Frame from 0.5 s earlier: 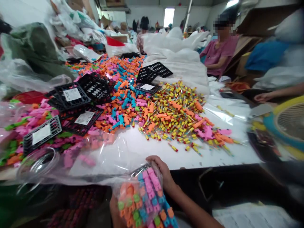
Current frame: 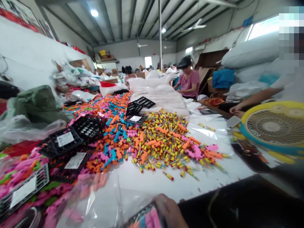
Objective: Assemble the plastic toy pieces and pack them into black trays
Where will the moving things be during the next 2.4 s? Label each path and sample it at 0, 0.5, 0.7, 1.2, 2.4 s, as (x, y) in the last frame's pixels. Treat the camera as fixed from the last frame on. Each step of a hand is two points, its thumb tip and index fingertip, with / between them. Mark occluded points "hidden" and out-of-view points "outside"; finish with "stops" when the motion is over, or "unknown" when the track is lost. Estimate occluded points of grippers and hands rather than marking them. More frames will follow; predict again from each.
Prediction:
clear plastic bag: (124, 206) (152, 203) (151, 201) (152, 205) (146, 210)
tray filled with colorful toys: (146, 220) outside outside outside outside
right hand: (156, 199)/(154, 208) outside (186, 227)/(180, 218) (179, 217)/(176, 225) outside

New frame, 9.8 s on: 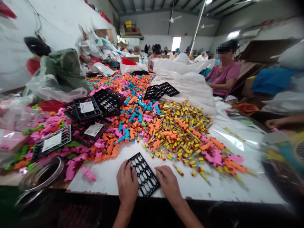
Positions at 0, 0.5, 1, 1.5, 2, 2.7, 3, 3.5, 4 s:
black plastic grid tray: (143, 174) (143, 173) (142, 175) (142, 180) (143, 181) (150, 179) (149, 179) (151, 180) (151, 178)
orange toy with green tip: hidden hidden hidden (127, 147) (124, 154) (130, 156) (130, 156) (132, 156) (132, 153)
orange toy with green tip: hidden hidden hidden hidden (154, 146) (147, 149) (140, 152) (144, 156) (137, 166)
right hand: (159, 170)/(155, 167) (172, 138)/(167, 132) (182, 137)/(178, 136) (126, 160)/(128, 157) (135, 155)/(132, 152) (142, 158)/(144, 156) (133, 163)/(136, 159) (139, 168)/(140, 164) (143, 167)/(140, 164)

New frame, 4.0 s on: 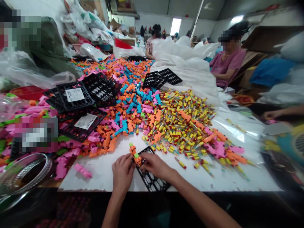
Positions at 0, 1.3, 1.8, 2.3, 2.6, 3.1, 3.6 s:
orange toy with green tip: (157, 137) (145, 139) (136, 145) stops
orange toy with green tip: (158, 115) (158, 115) (158, 115) (156, 115) (159, 122) (146, 142) (145, 141)
right hand: (143, 160)/(140, 158) (140, 151)/(141, 150) (146, 141)/(145, 140) (155, 126)/(157, 125) (153, 133)/(154, 133) (144, 152)/(143, 151) (142, 150)/(142, 149)

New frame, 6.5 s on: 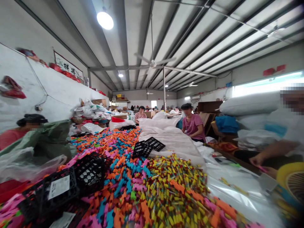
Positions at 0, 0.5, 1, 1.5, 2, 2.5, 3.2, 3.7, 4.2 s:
orange plastic toy: (178, 187) (178, 187) (178, 187) (178, 187) (185, 198) outside outside stops

